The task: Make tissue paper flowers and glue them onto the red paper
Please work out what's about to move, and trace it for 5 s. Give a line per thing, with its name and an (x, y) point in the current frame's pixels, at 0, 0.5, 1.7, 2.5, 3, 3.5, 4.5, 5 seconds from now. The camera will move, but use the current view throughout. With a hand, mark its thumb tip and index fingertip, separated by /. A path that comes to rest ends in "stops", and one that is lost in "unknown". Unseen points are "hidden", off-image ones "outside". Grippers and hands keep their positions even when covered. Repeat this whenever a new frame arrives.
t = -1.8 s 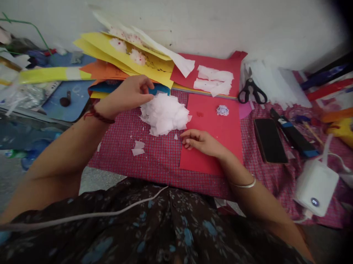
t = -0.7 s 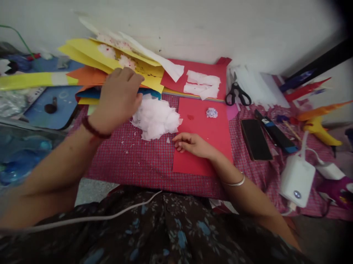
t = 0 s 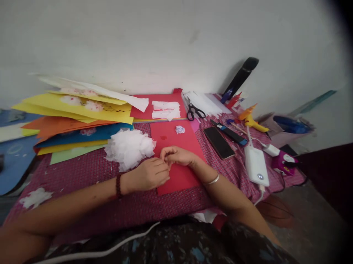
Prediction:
thin wooden stick: (239, 128) (239, 128) hidden (247, 104) (188, 126) (189, 134) (197, 130) (190, 137)
left hand: (168, 176)/(167, 178) (179, 157)/(173, 145) (160, 171)/(165, 169) (161, 171)/(165, 169) (161, 171)/(165, 168) (160, 154)/(164, 147) (152, 151)/(155, 145) (139, 153)/(146, 145)
right hand: (165, 162)/(163, 161) (185, 128)/(186, 135) unknown

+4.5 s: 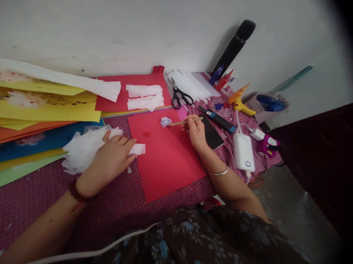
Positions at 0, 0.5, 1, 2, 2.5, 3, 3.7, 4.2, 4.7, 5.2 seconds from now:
thin wooden stick: (184, 122) (174, 131) (171, 133) (172, 133) (169, 131) (167, 131) (162, 131) (160, 107) (148, 108) (146, 112)
small white tissue piece: hidden hidden hidden hidden hidden (112, 134) (111, 137) (139, 128) (142, 130) (142, 129)
left hand: (133, 152)/(136, 144) (117, 157)/(124, 146) (147, 154)/(140, 151) (125, 145)/(122, 148) (115, 152)/(110, 159) (111, 137)/(111, 133) (114, 130)/(113, 135) (138, 128)/(138, 133) (139, 133)/(142, 136) (140, 132)/(142, 136)
right hand: (188, 117)/(186, 121) (183, 121)/(181, 127) (179, 123)/(177, 129) (178, 123)/(175, 130) (175, 127)/(172, 128) (173, 129)/(169, 130) (169, 131)/(164, 129) (168, 105)/(163, 109) (144, 105)/(148, 112) (141, 111)/(144, 115)

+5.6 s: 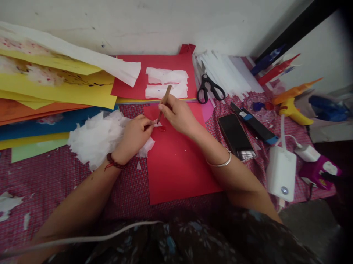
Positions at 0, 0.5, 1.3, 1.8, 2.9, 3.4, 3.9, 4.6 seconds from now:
thin wooden stick: (164, 104) (164, 105) (174, 99) (166, 104) stops
left hand: (152, 125)/(155, 128) (155, 125)/(157, 129) (152, 126)/(154, 128) (153, 125)/(154, 127) (150, 125)/(156, 125) (140, 122)/(143, 123) (144, 137)/(153, 135) (150, 124)/(149, 128)
right hand: (159, 106)/(160, 107) (160, 106)/(158, 108) (168, 96)/(167, 101) (162, 104)/(161, 106) (163, 103)/(164, 106) stops

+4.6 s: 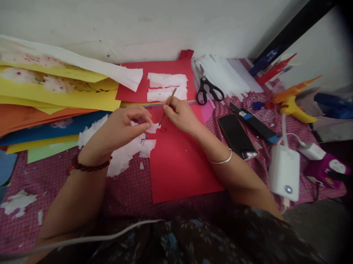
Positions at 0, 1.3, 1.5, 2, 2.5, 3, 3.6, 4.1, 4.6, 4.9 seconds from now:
thin wooden stick: (168, 106) (173, 101) (173, 102) (183, 110) (183, 115) (179, 118) (176, 116) (181, 114) (177, 118) (178, 117)
small white tissue piece: (152, 128) (146, 116) (147, 117) (151, 119) (159, 122) (160, 124) stops
left hand: (152, 125)/(151, 129) (147, 118)/(149, 109) (148, 119)/(147, 115) (154, 120)/(155, 113) (162, 125)/(162, 126) (161, 124)/(162, 125) (153, 125)/(160, 126) (159, 127)/(161, 129) (156, 126)/(159, 127) (157, 126)/(158, 127)
right hand: (164, 106)/(165, 109) (170, 97)/(172, 102) (171, 96)/(173, 101) (183, 103)/(185, 109) (189, 107)/(189, 112) (175, 118)/(174, 120) (172, 117)/(172, 120) (181, 110)/(181, 115) (176, 115)/(176, 119) (178, 113)/(178, 117)

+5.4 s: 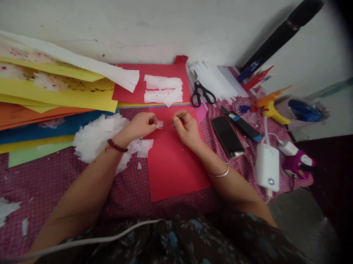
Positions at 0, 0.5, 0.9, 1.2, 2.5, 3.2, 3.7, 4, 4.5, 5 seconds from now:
thin wooden stick: (174, 119) (175, 118) (174, 119) (180, 115) (179, 116) (181, 120) (184, 119) (180, 118) (166, 134) (175, 125)
white tissue square: hidden hidden hidden hidden hidden (147, 143) (146, 140) (150, 139) (156, 140) (162, 130)
white tissue square: hidden hidden hidden hidden hidden hidden hidden hidden (152, 147) (167, 160)
left hand: (153, 126)/(156, 126) (155, 127)/(157, 128) (156, 126)/(157, 128) (156, 126)/(156, 127) (148, 125)/(155, 124) (144, 144)/(143, 145) (142, 138)/(137, 143) (148, 140)/(142, 140) (149, 150)/(150, 144) (152, 152)/(147, 151)
right hand: (174, 117)/(174, 120) (175, 114)/(174, 118) (174, 113)/(174, 118) (178, 110)/(178, 116) (182, 108)/(181, 114) (185, 110)/(184, 118) (187, 111)/(184, 117) (180, 117)/(175, 118) (161, 137)/(164, 135) (169, 129)/(173, 127)

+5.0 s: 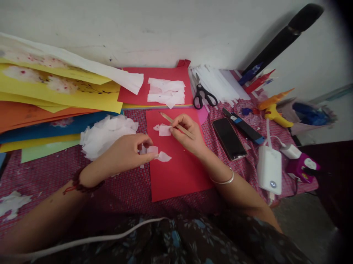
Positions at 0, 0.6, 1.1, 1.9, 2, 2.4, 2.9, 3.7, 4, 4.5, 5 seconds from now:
thin wooden stick: (177, 125) (177, 127) (180, 126) (178, 119) (179, 118) (179, 117) (178, 117) (178, 119) (179, 118) (177, 121) (178, 116)
white tissue square: (164, 131) (164, 132) (165, 130) (148, 109) (148, 110) (154, 117) (155, 123) (153, 122) (153, 122) (153, 121) (151, 118)
left hand: (154, 151)/(149, 151) (136, 143)/(160, 150) (158, 150)/(153, 131) (146, 111)/(143, 107) (147, 112)/(144, 108) (152, 118)/(149, 118) (154, 125)/(153, 123) (154, 122)/(152, 122) (153, 123)/(152, 122) (153, 122)/(152, 122) (149, 120)/(149, 118)
right hand: (171, 129)/(175, 128) (169, 129)/(175, 128) (169, 129)/(175, 128) (177, 115)/(176, 120) (175, 116)/(173, 121) (179, 112)/(175, 117) (176, 113)/(174, 119) (175, 117)/(173, 122) (176, 114)/(174, 120) (173, 117)/(172, 124) (175, 112)/(175, 117)

